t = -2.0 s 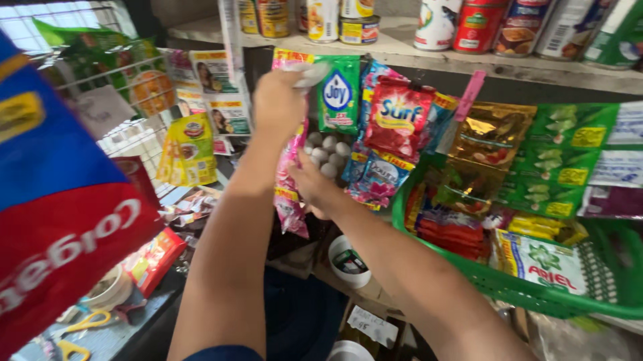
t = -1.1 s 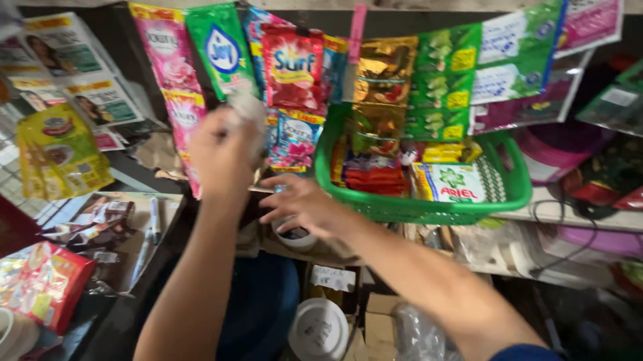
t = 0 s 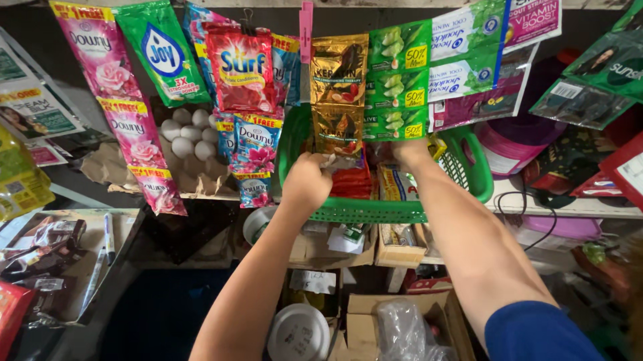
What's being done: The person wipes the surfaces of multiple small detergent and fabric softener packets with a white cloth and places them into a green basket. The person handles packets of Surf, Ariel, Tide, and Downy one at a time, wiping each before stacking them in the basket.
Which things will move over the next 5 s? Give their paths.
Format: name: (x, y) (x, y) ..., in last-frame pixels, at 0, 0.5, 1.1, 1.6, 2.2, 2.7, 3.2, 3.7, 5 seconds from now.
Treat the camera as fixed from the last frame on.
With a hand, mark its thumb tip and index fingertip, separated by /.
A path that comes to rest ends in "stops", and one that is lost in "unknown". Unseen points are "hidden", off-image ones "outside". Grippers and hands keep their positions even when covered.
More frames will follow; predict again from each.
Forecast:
white cloth: (340, 161) (344, 166) (408, 197) (396, 203) (396, 194) (377, 210) (395, 206) (365, 191) (367, 249)
pink Surf sachet: hidden (417, 150) (444, 199) (440, 211) (448, 216) (454, 217) (440, 218) (441, 221) (383, 183)
left hand: (323, 170)/(329, 159) (338, 179)/(346, 165) (395, 192)/(405, 178) (399, 223)/(399, 211) (390, 216)/(389, 205) (381, 235)/(376, 227) (400, 230)/(398, 208) (382, 207)/(375, 195) (364, 250)/(362, 245)
right hand: (389, 131)/(387, 127) (438, 147)/(436, 137) (476, 166)/(465, 169) (471, 179)/(455, 177) (488, 200)/(465, 182) (500, 170)/(480, 186) (500, 218)/(465, 181) (485, 208)/(463, 187) (382, 164)/(387, 144)

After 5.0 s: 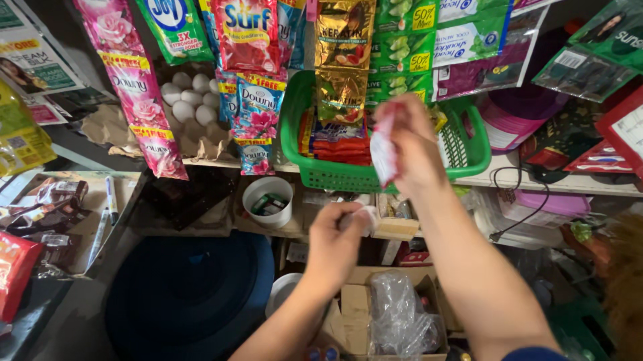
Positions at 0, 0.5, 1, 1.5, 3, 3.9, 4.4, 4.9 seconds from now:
white cloth: (366, 214) (298, 210) (303, 221) (304, 226) (310, 219) (307, 231) (349, 210) (384, 177)
pink Surf sachet: (386, 146) (339, 119) (329, 145) hidden hidden hidden hidden hidden
pink Surf sachet: hidden hidden hidden hidden hidden hidden (441, 135) (399, 191)
left hand: (363, 214)/(362, 210) (284, 202)/(286, 201) (289, 214)/(291, 213) (293, 218)/(294, 217) (306, 210)/(307, 210) (299, 221)/(299, 221) (333, 200)/(332, 198) (392, 176)/(394, 176)
right hand: (385, 128)/(392, 107) (352, 90)/(355, 88) (349, 139)/(350, 134) (342, 159)/(341, 158) (346, 158)/(341, 156) (397, 67)/(385, 65) (473, 119)/(454, 105) (418, 183)/(415, 168)

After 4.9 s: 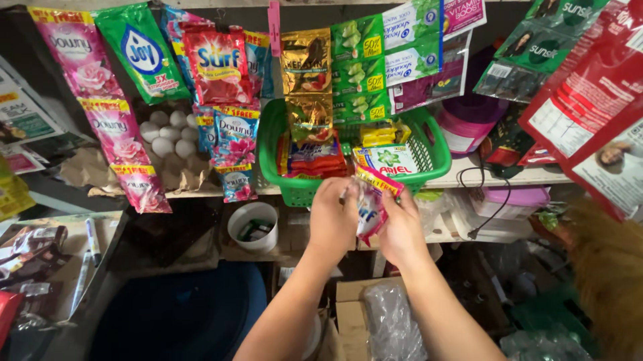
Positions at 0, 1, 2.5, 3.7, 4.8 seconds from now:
white cloth: (354, 193) (368, 222) (317, 188) (342, 220) (342, 224)
pink Surf sachet: (372, 204) (370, 199) (345, 220) (369, 224) (391, 229)
left hand: (361, 191)/(362, 191) (362, 235)/(362, 226) (324, 196)/(324, 190) (342, 216)/(345, 218) (352, 222)/(350, 220)
right hand: (387, 194)/(383, 181) (389, 194)/(382, 184) (365, 212)/(357, 198) (378, 189)/(373, 194) (405, 187)/(391, 197)

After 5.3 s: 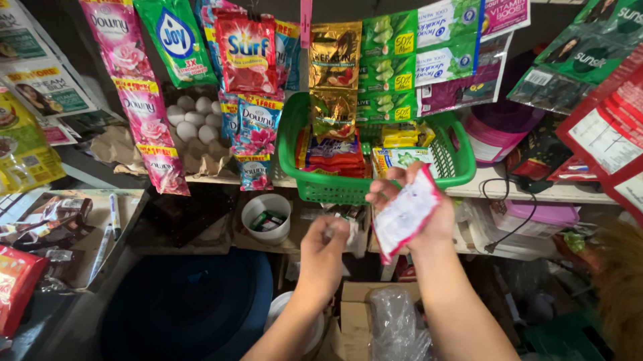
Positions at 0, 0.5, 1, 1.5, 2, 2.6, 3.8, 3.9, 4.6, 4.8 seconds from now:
white cloth: (342, 231) (356, 217) (374, 220) (332, 226) (300, 275) (313, 281) (347, 221) (355, 220) (362, 228) (341, 228)
pink Surf sachet: (407, 214) (404, 198) (389, 248) (386, 216) (380, 137) hidden hidden hidden hidden hidden
left hand: (347, 227)/(350, 228) (359, 217)/(361, 214) (377, 214)/(373, 212) (331, 211)/(331, 211) (300, 260)/(303, 266) (312, 263)/(313, 268) (336, 224)/(336, 233) (344, 221)/(346, 229) (346, 228)/(349, 234) (328, 222)/(333, 227)
right hand: (427, 169)/(413, 182) (420, 153)/(404, 166) (390, 202)/(377, 197) (388, 179)/(383, 177) (397, 103)/(388, 98) (388, 89)/(379, 87) (350, 236)/(345, 214) (356, 230)/(355, 215) (375, 225)/(372, 233) (354, 239)/(354, 233)

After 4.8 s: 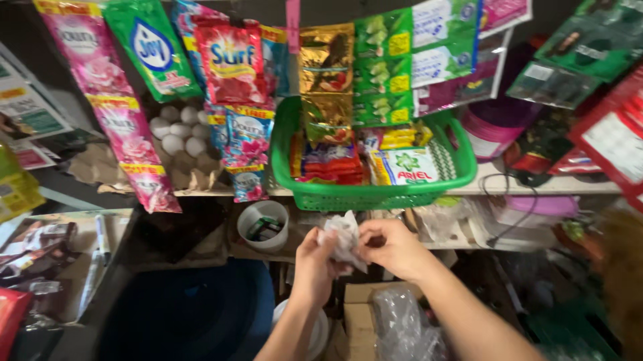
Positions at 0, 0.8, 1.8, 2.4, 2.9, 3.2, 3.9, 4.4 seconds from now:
white cloth: (344, 239) (294, 272) (316, 275) (347, 269) (350, 271) (349, 273) (350, 266) (337, 259)
white and green Ariel packet: (406, 167) (406, 167) (406, 167) (403, 165) (399, 162) (408, 151) (393, 148) (402, 161)
left hand: (330, 234)/(335, 239) (291, 307)/(278, 297) (313, 306)/(301, 293) (346, 302)/(332, 282) (345, 303)/(333, 284) (344, 303)/(333, 285) (344, 299)/(333, 280) (333, 293)/(322, 275)
right hand: (358, 249)/(357, 243) (300, 164)/(307, 146) (413, 166)/(407, 159) (413, 174)/(424, 143) (431, 155)/(427, 140) (435, 143)/(432, 131) (383, 187)/(372, 160) (347, 179)/(342, 159)

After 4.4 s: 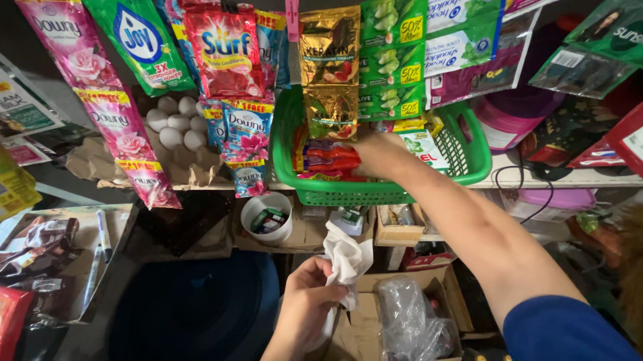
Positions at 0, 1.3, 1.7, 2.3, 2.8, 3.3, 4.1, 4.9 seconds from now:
white cloth: (347, 258) (355, 261) (361, 230) (416, 224) (383, 226) (351, 227) (338, 210) (339, 200)
orange Tide packet: (328, 151) (386, 164) (427, 204) (414, 247) (429, 274) (439, 263) (406, 250) (382, 243)
left hand: (343, 292)/(331, 273) (348, 295)/(337, 276) (352, 261)/(344, 241) (409, 246)/(417, 227) (388, 223)/(400, 204) (360, 243)/(364, 225) (354, 221)/(348, 207) (352, 204)/(355, 199)
right hand: (357, 173)/(352, 152) (426, 153)/(431, 146) (472, 182)/(483, 180) (447, 237)/(449, 230) (445, 244)/(450, 239) (479, 237)/(483, 234) (456, 230)/(461, 228) (425, 221)/(411, 204)

